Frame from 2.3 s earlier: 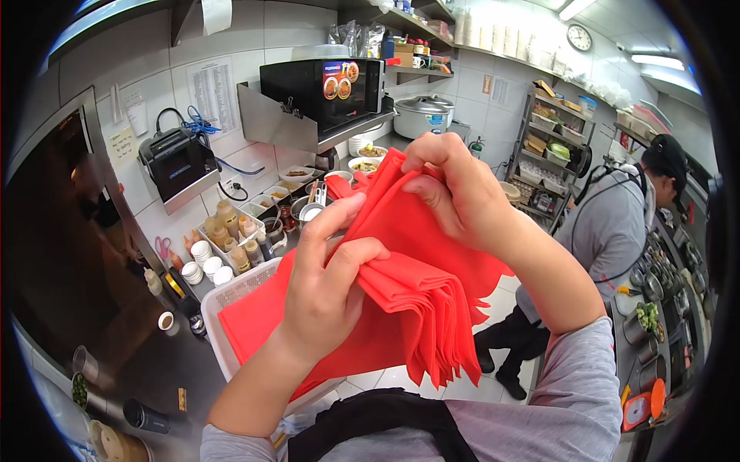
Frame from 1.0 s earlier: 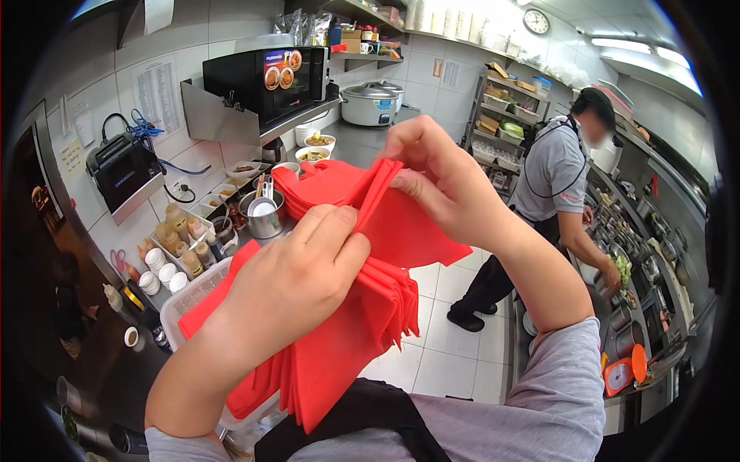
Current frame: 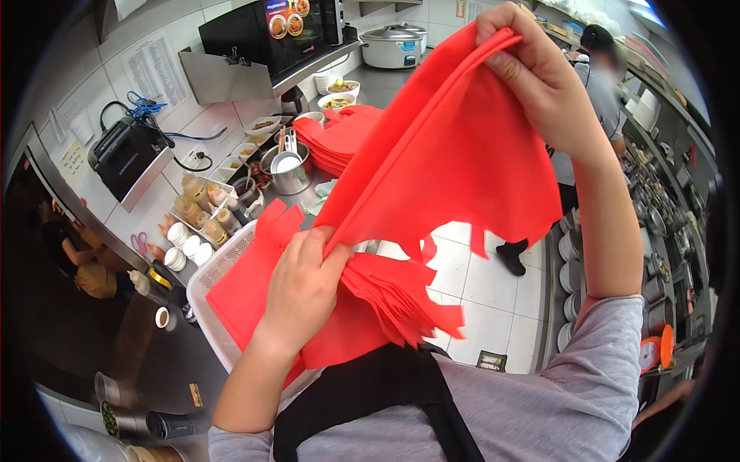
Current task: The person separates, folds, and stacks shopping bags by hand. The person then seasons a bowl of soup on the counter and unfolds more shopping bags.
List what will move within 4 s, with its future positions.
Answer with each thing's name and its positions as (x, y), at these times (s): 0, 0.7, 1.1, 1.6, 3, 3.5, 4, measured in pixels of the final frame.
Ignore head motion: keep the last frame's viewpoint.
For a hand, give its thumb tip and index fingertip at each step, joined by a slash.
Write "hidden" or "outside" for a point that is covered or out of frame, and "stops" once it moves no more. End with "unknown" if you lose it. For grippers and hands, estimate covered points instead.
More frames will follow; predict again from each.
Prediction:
thin bunch of red shopping bags: (451, 156) (470, 144) (475, 146) (420, 153) (421, 129) (412, 126) (426, 144)
thick bundle of red shopping bags: (370, 312) (317, 281) (295, 326) (283, 295) stops
left hand: (330, 267)/(342, 252) (212, 245)/(208, 236) (229, 319)/(218, 304) (332, 176)/(340, 160) (378, 142)/(370, 135) (371, 137)/(378, 103) (386, 161)/(375, 138)
right hand: (481, 51)/(483, 47) (550, 53)/(547, 47) (539, 56)/(536, 50) (461, 55)/(460, 49) (433, 36)/(428, 26) (440, 50)/(431, 42) (453, 79)/(445, 76)

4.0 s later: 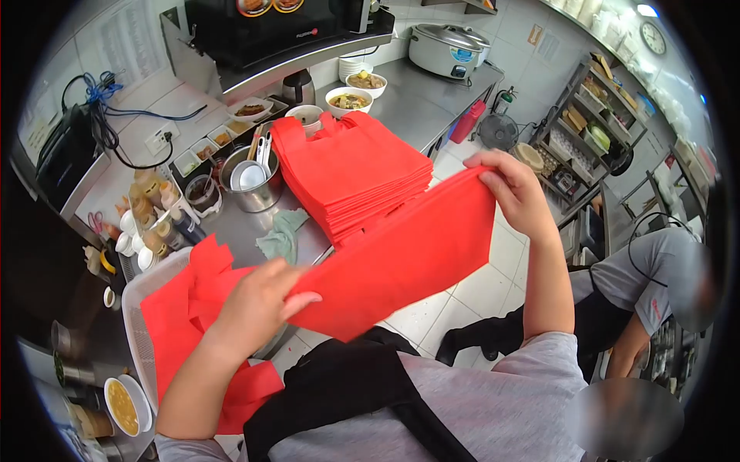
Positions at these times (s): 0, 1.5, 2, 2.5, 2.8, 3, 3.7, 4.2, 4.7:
thin bunch of red shopping bags: (399, 254) (352, 160) (356, 157) (342, 157) stops
thick bundle of red shopping bags: (191, 323) (191, 323) (191, 323) (191, 323) (191, 323) (191, 323) (205, 340) (187, 333) (187, 333)
squeeze bottle of amber seasoning: hidden hidden hidden hidden hidden hidden (155, 241) (150, 242) (119, 244)
left hand: (309, 290)/(303, 247) (323, 206)/(333, 191) (331, 201)/(330, 190) (334, 206)/(331, 193) (320, 224)/(301, 200) (266, 285)/(242, 265) (265, 407)/(253, 395) (208, 445)/(191, 423) outside
right hand: (487, 170)/(476, 159) (432, 164)/(425, 158) (431, 162)/(427, 156) (430, 165)/(427, 158) (424, 135)/(419, 127) (392, 127)/(385, 119) (219, 285)/(201, 267) (147, 259)/(159, 242) (115, 253)/(112, 234)

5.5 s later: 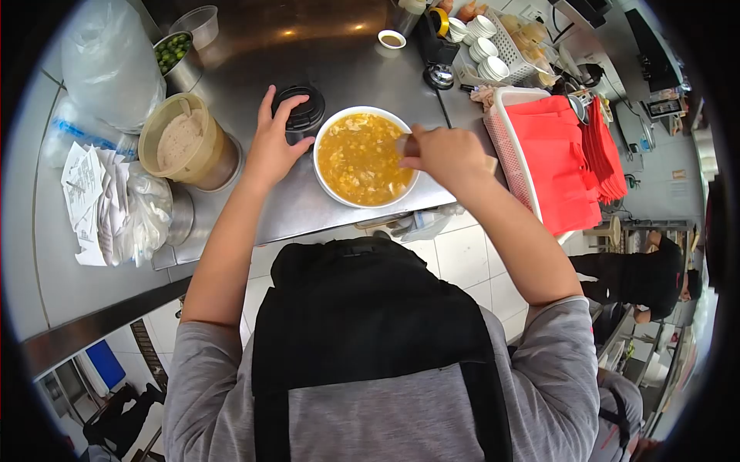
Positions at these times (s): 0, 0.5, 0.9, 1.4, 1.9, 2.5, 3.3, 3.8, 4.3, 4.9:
white bowl of soup on a saucer: (365, 158) (365, 158) (365, 158) (365, 158) (363, 160) (342, 134) (319, 75) (311, 59) stops
squeeze bottle of amber seasoning: (445, 154) (427, 195) (561, 76) (535, 75) (529, 76) stops
black lidded cup: (297, 111) (265, 150) (203, 217) stops
wooden clothespin: (383, 119) (383, 119) (383, 119) (383, 119) hidden hidden (430, 72) hidden hidden (398, 124)
left hand: (309, 140)/(305, 98) (285, 166)/(262, 133) (221, 218)/(189, 208) (217, 213)/(166, 234) (327, 193)/(335, 197) (313, 165)/(331, 164) (292, 100)/(307, 103) (289, 82)/(300, 82) (288, 84)/(299, 87) (334, 134)/(331, 125)
right hand: (402, 165)/(420, 140) (399, 186)/(408, 167) (567, 71)/(569, 68) (526, 73)/(542, 63) (416, 169)/(404, 177) (398, 134)/(380, 143) (442, 82)/(443, 74) (445, 66)/(443, 64) (444, 62)/(442, 55) (416, 129)/(421, 126)

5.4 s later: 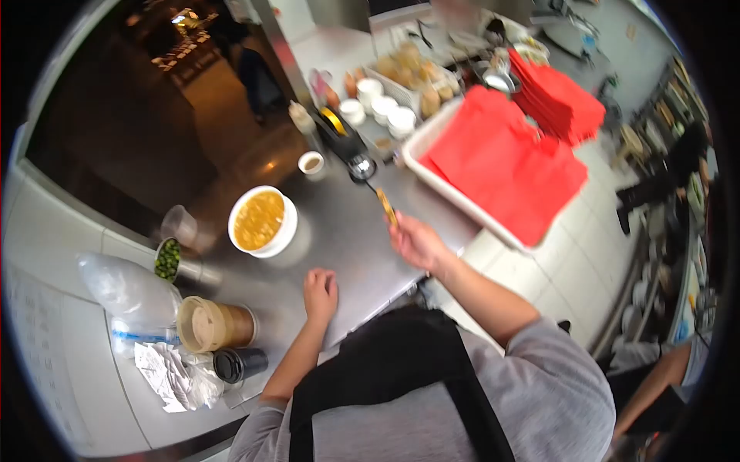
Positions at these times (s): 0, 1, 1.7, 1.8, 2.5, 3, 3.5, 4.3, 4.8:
thick bundle of red shopping bags: (506, 162) (506, 162) (506, 162) (506, 162) (506, 162) (506, 162) (506, 162) (506, 162) (498, 178)
wooden clothespin: (386, 208) hidden hidden hidden hidden (399, 191) stops
wooden clothespin: hidden hidden (499, 186) (499, 188) (510, 205) (424, 207) (305, 213) stops
left hand: (333, 281)/(332, 277) (356, 321)/(328, 286) (382, 318)/(358, 300) (376, 319)/(352, 294) (372, 312)/(335, 285) (358, 328)/(354, 296) (349, 336)/(353, 305) (481, 187)/(475, 168) (445, 164)/(422, 151)
right hand: (398, 214)/(386, 220) (510, 221)/(505, 219) (518, 190)/(499, 185) (519, 191)/(499, 184) (516, 208)/(512, 206) (436, 274)/(430, 272) (311, 207)/(326, 196) (530, 336)/(534, 337) (566, 274)/(564, 274)

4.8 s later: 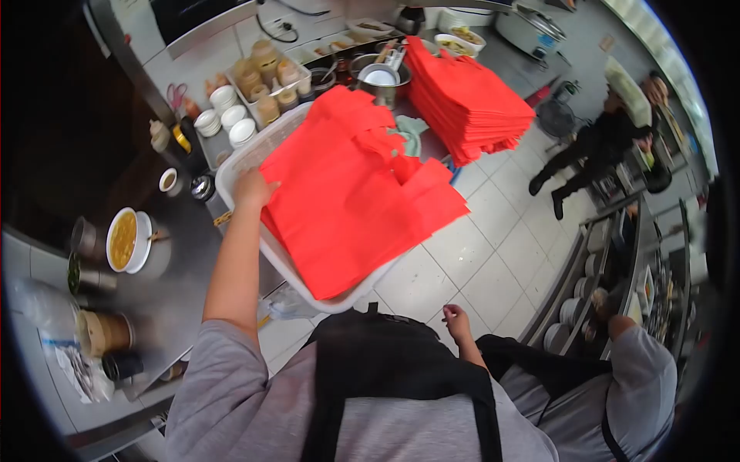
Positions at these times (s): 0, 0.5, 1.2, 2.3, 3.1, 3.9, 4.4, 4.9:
thick bundle of red shopping bags: (353, 196) (346, 203) (371, 184) (234, 262) (218, 273) (208, 258) (211, 272) (205, 279)
left hand: (274, 186)/(253, 171) (280, 176)/(263, 169) (317, 128)/(280, 103) (70, 314)/(83, 190) (126, 247)/(99, 242) (139, 209)/(130, 199) (152, 204)/(141, 195) (146, 204)/(140, 194)
right hand: (444, 308)/(443, 307) (437, 168)/(432, 156) (355, 105)/(353, 79) (196, 179)/(162, 178) (175, 206)/(147, 211) (161, 189)/(143, 183) (157, 207)/(146, 194) (153, 215)/(133, 187)

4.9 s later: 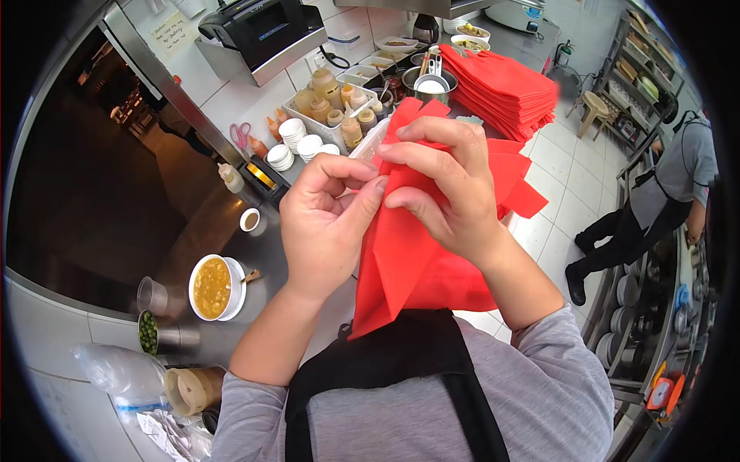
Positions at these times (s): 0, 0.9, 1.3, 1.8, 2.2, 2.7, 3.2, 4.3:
thick bundle of red shopping bags: (422, 260) (421, 267) (419, 268) (438, 269) (444, 260) (452, 249) stops
thin bunch of red shopping bags: hidden hidden hidden (415, 243) (440, 208) (478, 114) (500, 164) (675, 147)
left hand: (379, 185)/(369, 175) (380, 185)/(388, 170) (387, 185)/(400, 179) (390, 195)/(397, 182) (409, 243)/(392, 202) (391, 219)/(387, 188) (384, 190)/(372, 138) unknown
right hand: (389, 195)/(384, 161) (390, 200)/(400, 180) (397, 204)/(407, 189) (395, 197)/(402, 161) (409, 48)/(417, 34) (568, 25)/(565, 23) (650, 38)/(640, 27) unknown

